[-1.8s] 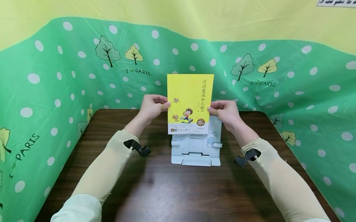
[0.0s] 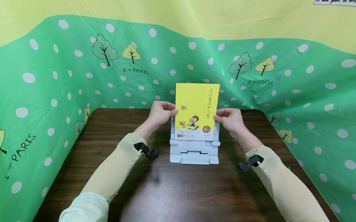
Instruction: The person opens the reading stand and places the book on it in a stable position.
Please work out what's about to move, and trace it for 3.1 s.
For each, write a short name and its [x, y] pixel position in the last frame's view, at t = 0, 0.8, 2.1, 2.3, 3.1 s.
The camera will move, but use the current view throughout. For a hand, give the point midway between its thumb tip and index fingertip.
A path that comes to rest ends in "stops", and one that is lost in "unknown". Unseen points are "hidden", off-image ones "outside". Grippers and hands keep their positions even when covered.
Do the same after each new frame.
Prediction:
yellow children's book: [196, 112] [196, 117] [195, 127] [196, 128] hidden
left hand: [182, 109] [182, 114] [183, 124] [183, 124] unknown
right hand: [220, 114] [220, 120] [221, 129] [220, 129] unknown

